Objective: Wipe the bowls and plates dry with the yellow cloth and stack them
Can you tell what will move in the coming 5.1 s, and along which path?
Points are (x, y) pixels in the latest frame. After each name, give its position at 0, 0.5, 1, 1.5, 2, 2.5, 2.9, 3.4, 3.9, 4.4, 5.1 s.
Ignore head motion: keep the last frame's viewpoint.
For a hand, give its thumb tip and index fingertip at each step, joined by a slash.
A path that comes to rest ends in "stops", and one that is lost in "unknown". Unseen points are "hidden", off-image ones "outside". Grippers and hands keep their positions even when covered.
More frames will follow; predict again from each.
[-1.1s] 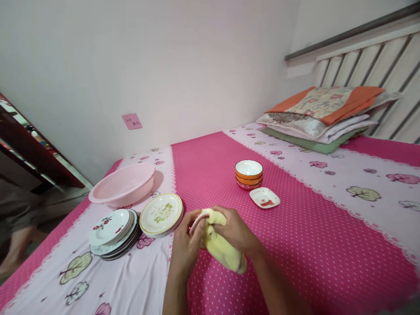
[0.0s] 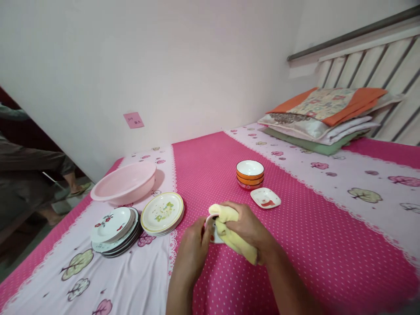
yellow cloth: (231, 233) (227, 227) (227, 233) (237, 204) (213, 215) (212, 223) (228, 229) (240, 215) (231, 219) (229, 245) (228, 220)
small square dish with cat picture: (214, 229) (210, 208) (209, 207) (201, 210) (205, 207) (208, 212) (211, 215) (231, 245) (231, 244) (211, 218) (229, 245)
left hand: (213, 220)/(217, 227) (209, 213)/(212, 214) (206, 213)/(206, 212) (197, 213)/(196, 213) (203, 216)/(200, 210) unknown
right hand: (227, 223)/(216, 210) (224, 212)/(217, 199) (220, 217)/(216, 214) (236, 197)/(235, 189) (215, 224)/(205, 206) (217, 228)/(203, 220) (233, 226)/(223, 225) (240, 202)/(228, 201) (225, 204)/(218, 217) (220, 206)/(214, 217) (226, 206)/(219, 210)

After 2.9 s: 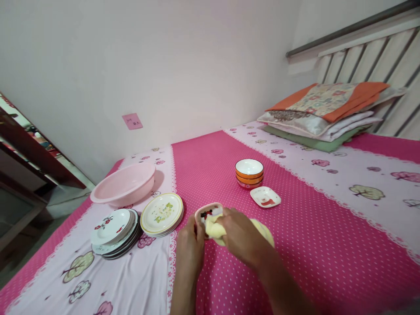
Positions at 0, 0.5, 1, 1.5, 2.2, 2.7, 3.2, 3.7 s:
yellow cloth: (226, 229) (238, 215) (228, 219) (227, 246) (226, 220) (221, 212) hidden hidden
small square dish with cat picture: (209, 216) (229, 246) (230, 245) (209, 218) (227, 246) (223, 235) (199, 219) (187, 215)
left hand: (202, 222)/(203, 222) (222, 229)/(223, 238) (219, 225)/(220, 237) (201, 215)/(203, 223) (213, 226)/(215, 240) (212, 223)/(212, 233) (191, 220)/(192, 226) (181, 221)/(183, 227)
right hand: (232, 226)/(222, 225) (237, 202)/(226, 202) (223, 205)/(216, 218) (218, 207)/(213, 218) (224, 207)/(217, 211) (221, 202)/(212, 213) unknown

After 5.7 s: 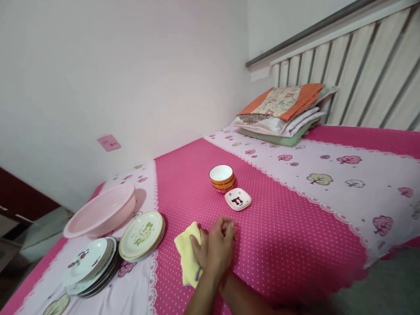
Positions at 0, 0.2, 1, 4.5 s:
yellow cloth: hidden hidden (195, 257) outside
yellow-rimmed floral plate: (141, 234) (141, 234) (141, 235) outside
stack of yellow-rimmed plates: (143, 241) (143, 241) (144, 241) outside
left hand: (233, 219)/(232, 224) (187, 268)/(191, 271) (138, 243)/(142, 243) outside

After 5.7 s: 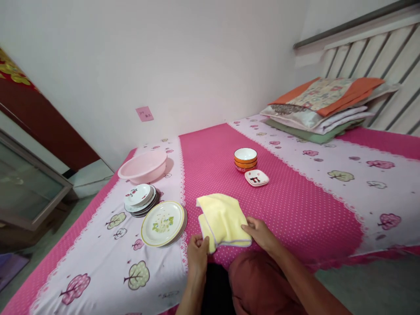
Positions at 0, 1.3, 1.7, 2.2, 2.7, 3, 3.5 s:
yellow cloth: (222, 220) (239, 274) (220, 183) (229, 230) (230, 239) (225, 218) (222, 222)
right hand: (240, 226)/(238, 224) (273, 249)/(265, 254) (252, 169)/(242, 166) (265, 260)/(255, 258) (266, 258)/(262, 262) (237, 201)/(235, 199) (233, 227)/(228, 212)

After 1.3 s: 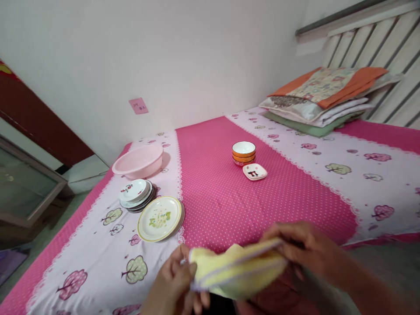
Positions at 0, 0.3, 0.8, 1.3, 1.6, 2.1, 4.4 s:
yellow cloth: (236, 270) (217, 178) (226, 225) (227, 235) (222, 213) (220, 217) (225, 224)
right hand: (271, 244)/(262, 248) (251, 163)/(240, 160) (261, 253)/(251, 250) (263, 251)/(259, 255) (234, 196)/(232, 194) (230, 221)/(225, 206) (211, 204)/(208, 198)

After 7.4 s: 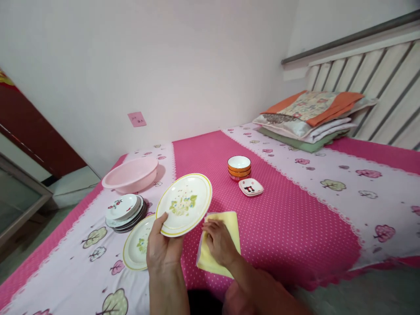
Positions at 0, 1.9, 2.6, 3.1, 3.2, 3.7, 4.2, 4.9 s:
yellow cloth: (220, 243) hidden (226, 192) (196, 204) (193, 202) (199, 192) (204, 201) (192, 197)
yellow-rimmed floral plate: (184, 205) (183, 196) (181, 201) (193, 200) (195, 199) (208, 198) (189, 199) (204, 197)
left hand: (170, 213)/(166, 200) (168, 201)/(169, 192) (172, 204)/(173, 198) unknown

